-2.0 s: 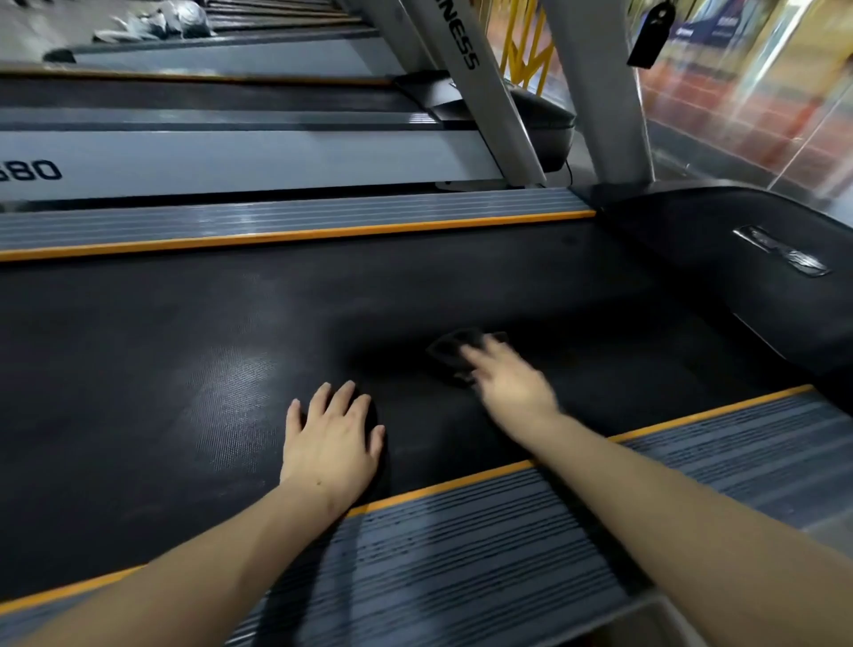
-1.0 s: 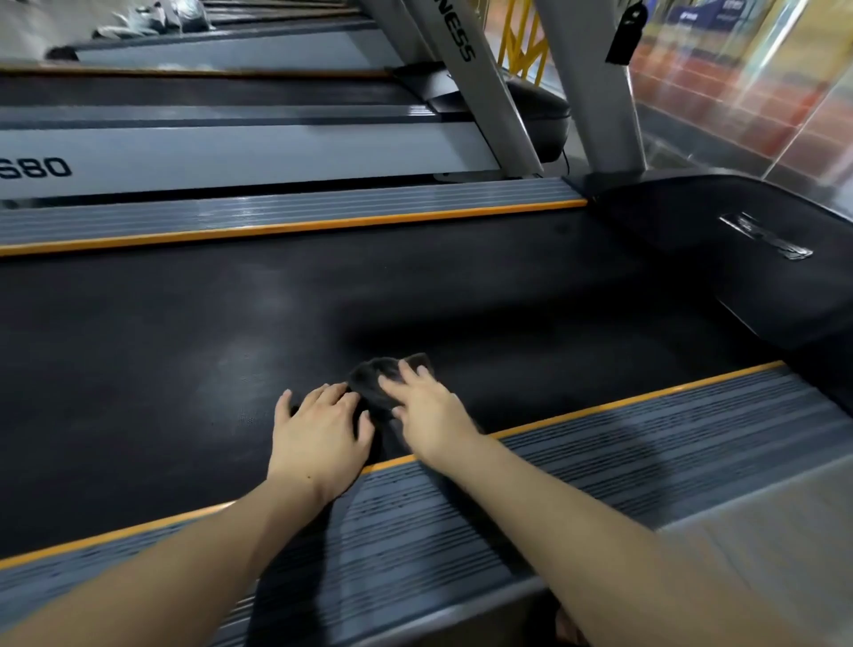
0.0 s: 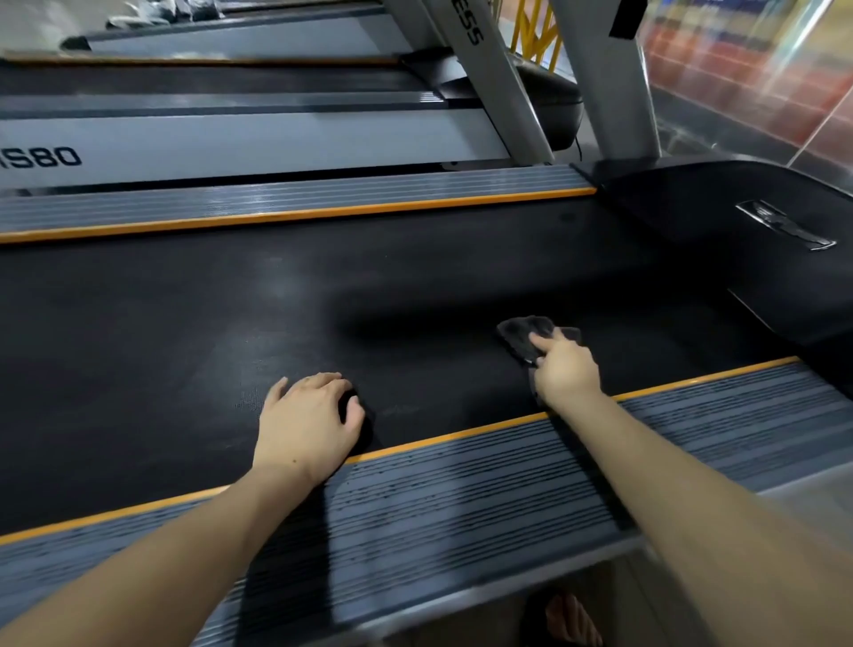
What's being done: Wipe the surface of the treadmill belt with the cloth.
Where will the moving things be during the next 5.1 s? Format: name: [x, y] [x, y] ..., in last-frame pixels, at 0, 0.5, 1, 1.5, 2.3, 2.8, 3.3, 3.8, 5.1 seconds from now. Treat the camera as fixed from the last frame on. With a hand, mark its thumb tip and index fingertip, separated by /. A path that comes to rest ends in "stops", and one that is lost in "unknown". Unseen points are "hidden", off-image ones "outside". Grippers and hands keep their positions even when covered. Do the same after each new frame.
dark gray cloth: [532, 339] [431, 350] [377, 386] [350, 306] [341, 226] [308, 228] [214, 238] [206, 235] [253, 237]
left hand: [350, 396]/[349, 392] [338, 393]/[340, 398] [336, 395]/[335, 369] [280, 335]/[278, 317] [238, 262]/[241, 253] [197, 270]/[192, 249] [195, 287]/[188, 250] [193, 284]/[167, 254] [179, 306]/[167, 263]
right hand: [547, 361]/[535, 333] [454, 373]/[431, 344] [399, 401]/[372, 389] [376, 318]/[356, 305] [353, 236]/[344, 226] [315, 236]/[316, 227] [225, 247]/[219, 241] [213, 244]/[207, 240] [263, 246]/[262, 234]

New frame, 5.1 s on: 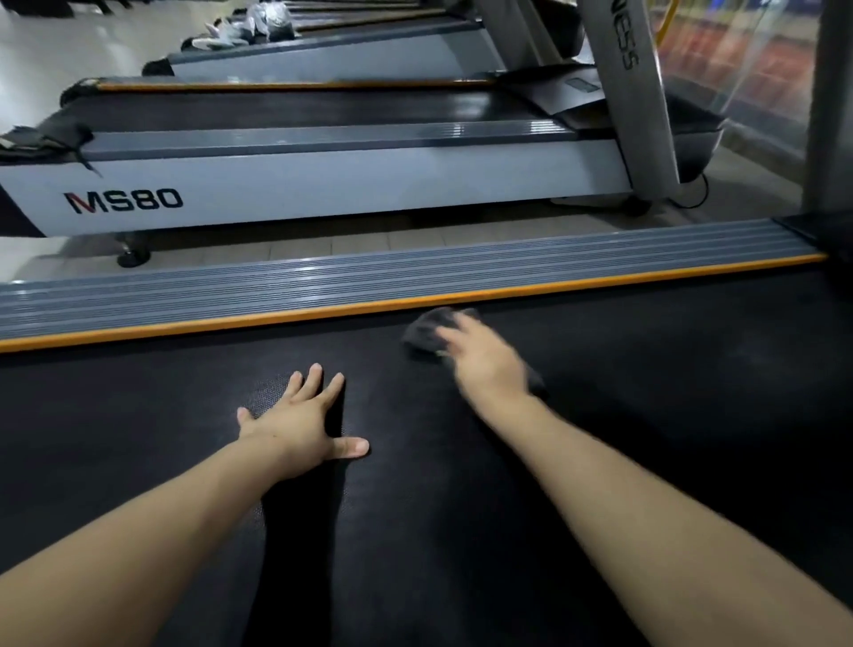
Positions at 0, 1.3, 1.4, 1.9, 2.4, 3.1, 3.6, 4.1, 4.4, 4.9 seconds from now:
dark gray cloth: [437, 332] [520, 344] [524, 343] [517, 356] [465, 374] [537, 392] [497, 395] [410, 438] [513, 417] [558, 427]
left hand: [372, 443]/[339, 369] [372, 445]/[340, 370] [371, 442]/[340, 368] [370, 443]/[339, 370] [370, 441]/[338, 367] [361, 555]/[326, 444] [359, 549]/[325, 445] [357, 546]/[325, 443] stops
right hand: [454, 346]/[445, 326] [529, 369]/[524, 345] [537, 369]/[534, 347] [531, 383]/[522, 354] [482, 396]/[474, 371] [550, 418]/[546, 394] [512, 426]/[501, 395] [444, 473]/[425, 441] [512, 462]/[510, 417] [564, 476]/[560, 428]

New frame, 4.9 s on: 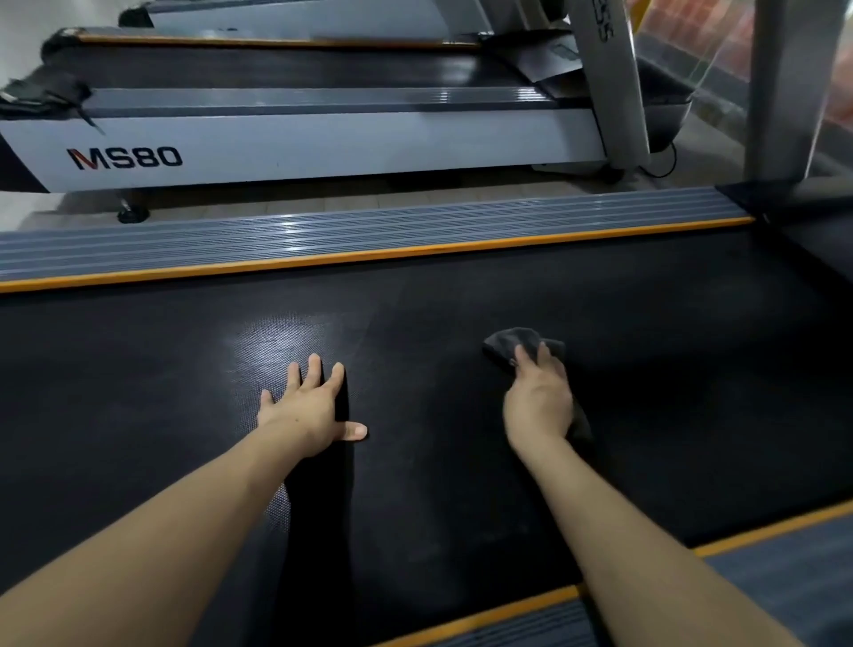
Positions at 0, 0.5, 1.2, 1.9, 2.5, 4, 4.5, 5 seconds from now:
dark gray cloth: [520, 347] [525, 361] [537, 372] [474, 378] [471, 389] [525, 423] [502, 453] [475, 471]
left hand: [366, 426]/[338, 359] [360, 435]/[335, 387] [373, 489]/[330, 405] [373, 491]/[331, 404] [374, 491]/[332, 405] [340, 557]/[330, 511] [328, 559]/[325, 544] [325, 555]/[321, 552]
right hand: [523, 382]/[522, 348] [529, 387]/[528, 357] [540, 398]/[539, 369] [477, 413]/[470, 379] [477, 423]/[470, 386] [536, 451]/[528, 423] [518, 479]/[505, 454] [503, 492]/[483, 472]

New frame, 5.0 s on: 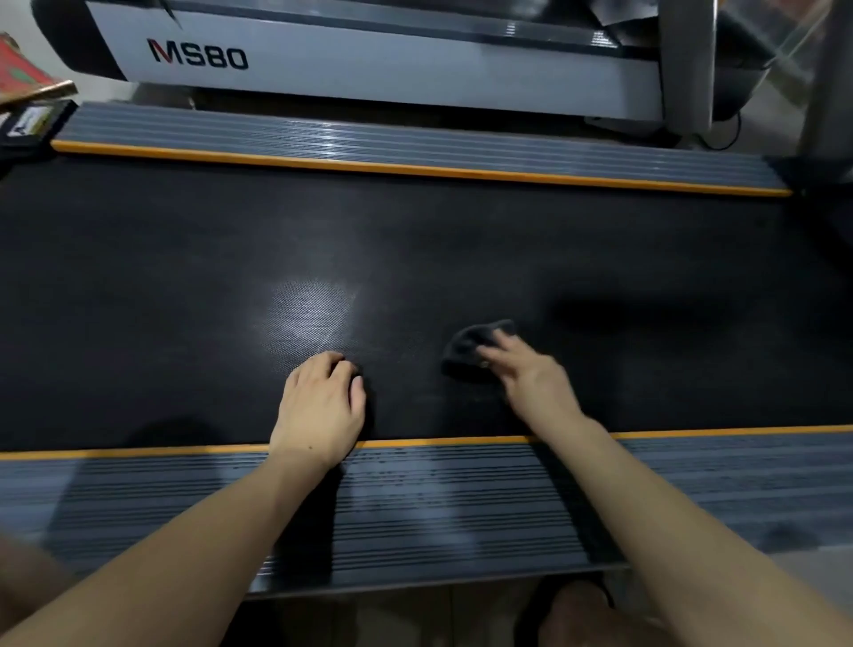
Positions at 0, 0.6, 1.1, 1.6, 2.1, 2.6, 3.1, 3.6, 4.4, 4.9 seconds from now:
dark gray cloth: [476, 350] [504, 389] [502, 395] [472, 397] [411, 399] [399, 401] [384, 400] [363, 371] [359, 220] [384, 184]
left hand: [352, 379]/[347, 384] [355, 380]/[350, 382] [347, 386]/[345, 375] [346, 389]/[342, 370] [352, 389]/[350, 371] [325, 392]/[331, 374] [292, 417]/[302, 393] [295, 414]/[302, 387] [254, 248]/[258, 236] [246, 225]/[254, 215]
right hand: [496, 369]/[482, 352] [531, 414]/[508, 400] [534, 412]/[510, 403] [506, 411]/[484, 407] [435, 419]/[414, 415] [421, 414]/[397, 408] [409, 405]/[385, 396] [384, 375]/[363, 367] [373, 227]/[363, 218] [390, 186]/[389, 182]

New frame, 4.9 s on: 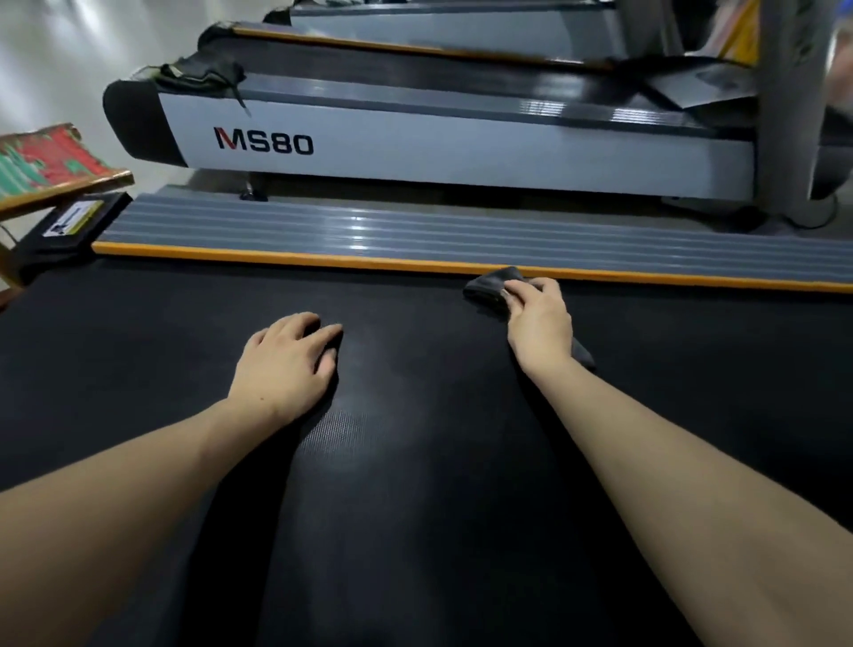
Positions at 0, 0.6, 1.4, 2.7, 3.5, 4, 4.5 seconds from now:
dark gray cloth: [500, 289] [431, 289] [345, 286] [421, 292] [531, 301] [535, 313] [476, 326]
left hand: [328, 349]/[335, 331] [323, 347]/[332, 329] [284, 352]/[280, 336] [284, 349]/[280, 335] [287, 351]/[281, 337] [289, 352]/[289, 342] [287, 351]/[287, 346]
right hand: [510, 294]/[505, 286] [432, 299]/[432, 293] [350, 302]/[350, 293] [430, 302]/[435, 299] [520, 316]/[527, 315] [537, 327]/[543, 324] [478, 346]/[484, 340]

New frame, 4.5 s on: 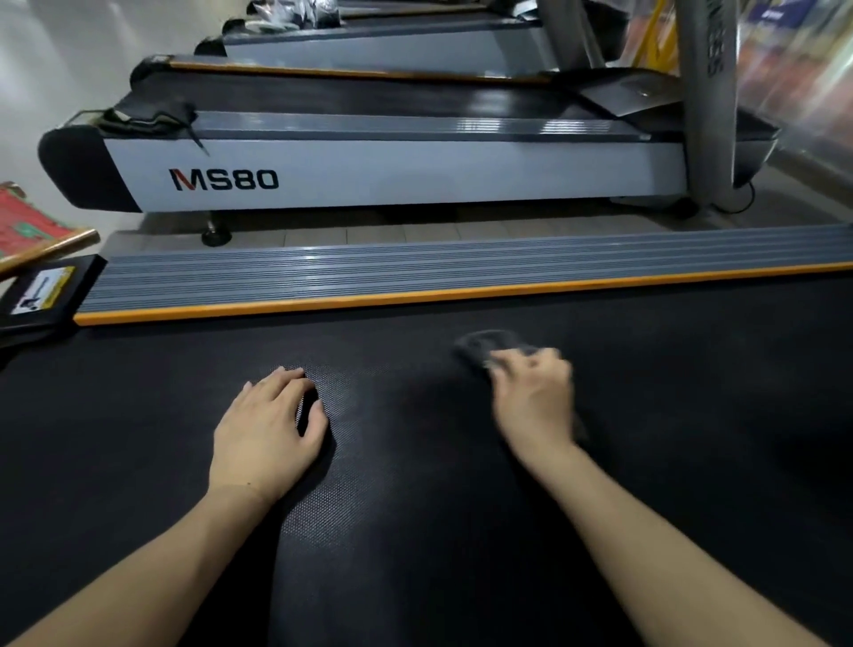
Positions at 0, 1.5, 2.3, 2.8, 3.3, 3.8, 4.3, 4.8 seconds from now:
dark gray cloth: [492, 351] [432, 383] [403, 435] [354, 467] [389, 530] [375, 363] [342, 341] [353, 447]
left hand: [314, 405]/[308, 398] [322, 438]/[316, 414] [361, 610]/[324, 484] [360, 604]/[319, 487] outside/[299, 524] [330, 606]/[300, 479] [302, 576]/[275, 457] [299, 570]/[271, 458]
right hand: [498, 371]/[501, 363] [429, 405]/[435, 397] [417, 456]/[415, 441] [357, 493]/[353, 474] [404, 555]/[393, 528] [385, 375]/[377, 358] [353, 349]/[345, 334] [379, 454]/[360, 441]

